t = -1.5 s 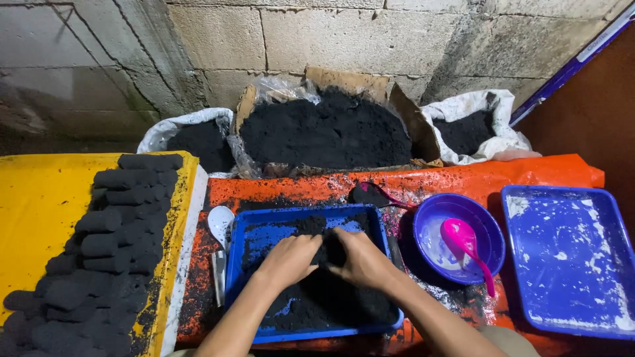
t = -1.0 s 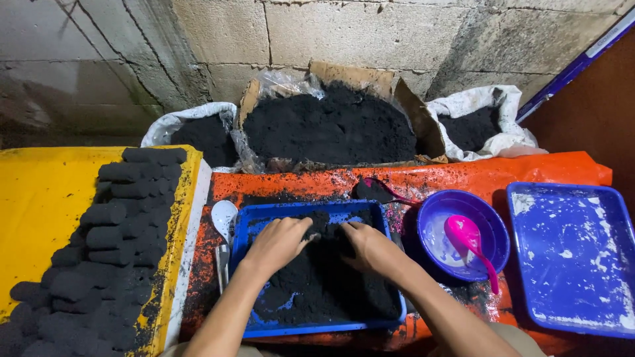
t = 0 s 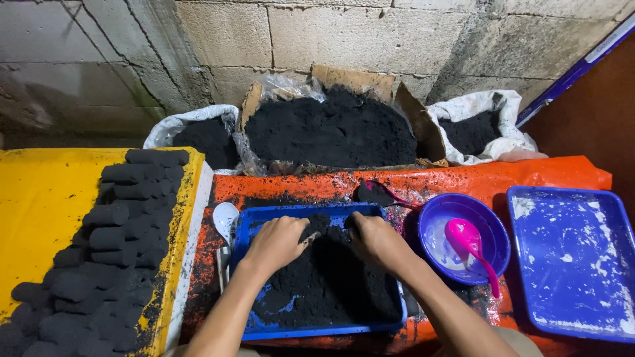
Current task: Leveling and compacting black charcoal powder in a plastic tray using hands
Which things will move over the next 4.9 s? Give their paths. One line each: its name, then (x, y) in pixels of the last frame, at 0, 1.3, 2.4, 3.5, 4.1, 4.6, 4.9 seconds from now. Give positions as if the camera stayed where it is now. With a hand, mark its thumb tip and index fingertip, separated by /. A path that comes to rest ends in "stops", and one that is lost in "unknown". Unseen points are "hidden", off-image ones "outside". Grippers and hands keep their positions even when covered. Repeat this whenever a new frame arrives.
black charcoal powder: (322, 275) (317, 276) (307, 278) (320, 274) (331, 275) stops
left hand: (304, 240)/(306, 222) (312, 239)/(303, 218) (292, 238)/(280, 221) (286, 249)/(274, 234) (323, 277)/(289, 243) (359, 310)/(342, 256) (324, 283)/(338, 258)
right hand: (351, 238)/(353, 231) (330, 267)/(348, 220) (347, 254)/(340, 249) (356, 238)/(353, 208) (349, 237)/(346, 216) (375, 246)/(361, 231) (373, 256)/(360, 225)

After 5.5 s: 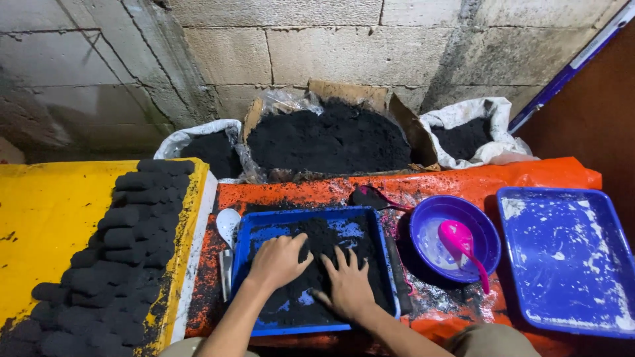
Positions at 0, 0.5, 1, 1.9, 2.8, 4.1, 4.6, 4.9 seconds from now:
left hand: (310, 252)/(305, 235) (288, 248)/(287, 224) (295, 242)/(296, 224) (297, 230)/(296, 219) (296, 234)/(298, 223) (291, 229)/(286, 227) (282, 238)/(276, 226) (270, 245)/(265, 234)
right hand: (310, 291)/(322, 253) (328, 257)/(329, 258) (350, 251)/(340, 212) (347, 240)/(342, 217) (339, 254)/(339, 246) (289, 289)/(298, 231) (315, 275)/(307, 267) (330, 257)/(325, 238)

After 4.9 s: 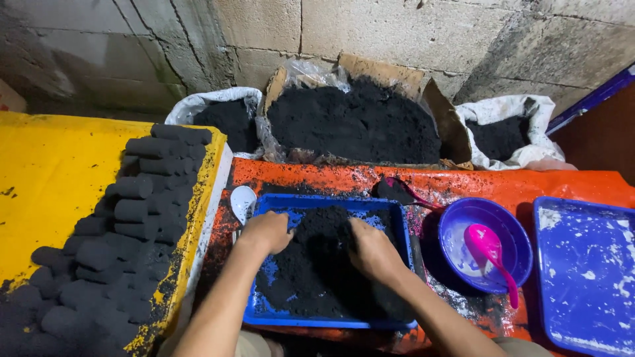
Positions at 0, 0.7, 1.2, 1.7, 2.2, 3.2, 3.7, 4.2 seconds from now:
black charcoal powder: (327, 265) (330, 264) (330, 264) (331, 266) (356, 274) (349, 272) (342, 268) (350, 263)
left hand: (290, 232)/(284, 219) (295, 231)/(287, 219) (295, 230)/(290, 212) (310, 240)/(296, 217) (355, 288)/(340, 232) (338, 255)/(332, 251) (335, 261)/(330, 228) (348, 254)/(351, 232)
right hand: (352, 251)/(349, 231) (353, 260)/(341, 231) (314, 298)/(322, 229) (338, 280)/(332, 270) (385, 262)/(391, 255) (382, 270)/(386, 239) (370, 274)/(374, 239) (363, 247)/(364, 232)

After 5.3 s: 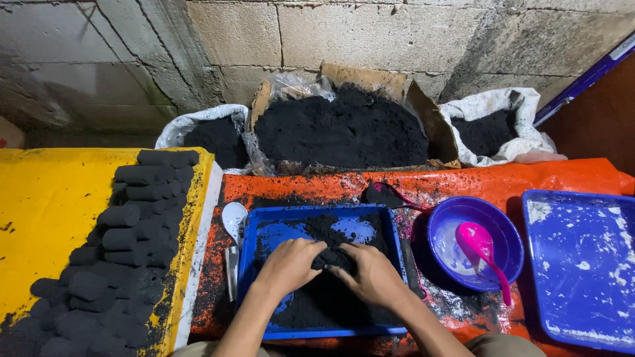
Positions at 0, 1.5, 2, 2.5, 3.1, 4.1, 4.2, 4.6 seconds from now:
left hand: (320, 274)/(325, 245) (305, 250)/(306, 225) (308, 246)/(308, 234) (298, 249)/(301, 230) (306, 238)/(300, 223) (294, 248)/(291, 236) (295, 250)/(291, 235) (292, 250)/(285, 231)
right hand: (331, 269)/(335, 264) (355, 254)/(350, 231) (356, 240)/(358, 239) (370, 252)/(365, 225) (292, 297)/(294, 254) (309, 304)/(311, 258) (321, 293)/(319, 273) (343, 264)/(348, 245)

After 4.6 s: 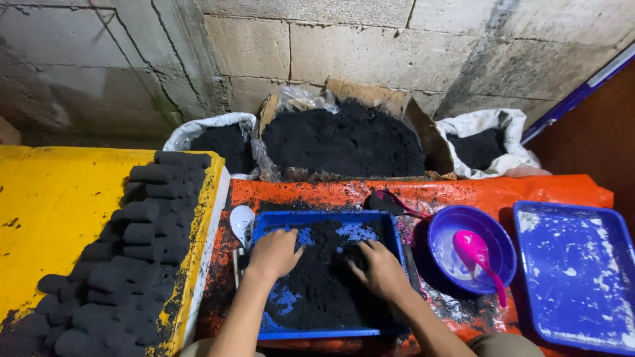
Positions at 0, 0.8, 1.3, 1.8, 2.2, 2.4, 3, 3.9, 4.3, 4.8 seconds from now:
left hand: (302, 248)/(295, 230) (298, 255)/(287, 238) (318, 268)/(320, 231) (317, 267)/(324, 253) (316, 249)/(316, 243) (308, 244)/(317, 231) (317, 243)/(309, 246) (294, 251)/(289, 240) (315, 264)/(299, 236) (347, 293)/(336, 247)
right hand: (350, 263)/(355, 245) (348, 276)/(346, 269) (339, 265)/(348, 229) (339, 273)/(342, 235) (356, 264)/(350, 244) (359, 253)/(357, 245) (363, 244)/(360, 230) (320, 306)/(325, 240) (334, 267)/(336, 266) (357, 289)/(359, 238)

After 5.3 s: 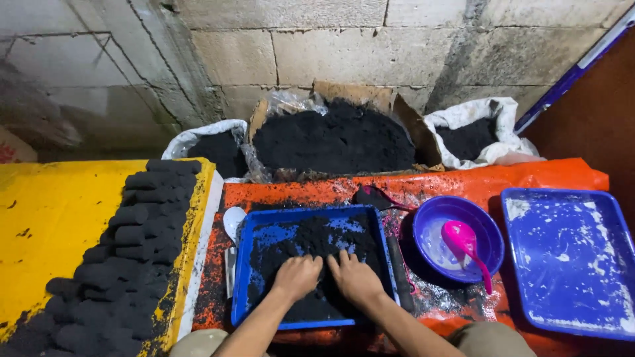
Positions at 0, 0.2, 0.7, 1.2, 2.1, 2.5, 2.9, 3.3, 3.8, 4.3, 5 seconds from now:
left hand: (311, 268)/(313, 268) (313, 271)/(305, 265) (311, 260)/(312, 242) (299, 246)/(303, 230) (300, 218)/(294, 218) (286, 231)/(289, 218) (299, 217)/(287, 240) (287, 244)/(286, 230) (286, 231)/(274, 228) (292, 258)/(270, 232) (319, 295)/(311, 238)
right hand: (340, 270)/(331, 255) (338, 274)/(338, 257) (335, 258)/(337, 248) (349, 251)/(340, 222) (340, 227)/(343, 216) (357, 223)/(353, 205) (336, 220)/(343, 225) (318, 255)/(322, 224) (292, 295)/(290, 275) (315, 289)/(339, 227) (314, 288)/(317, 238)

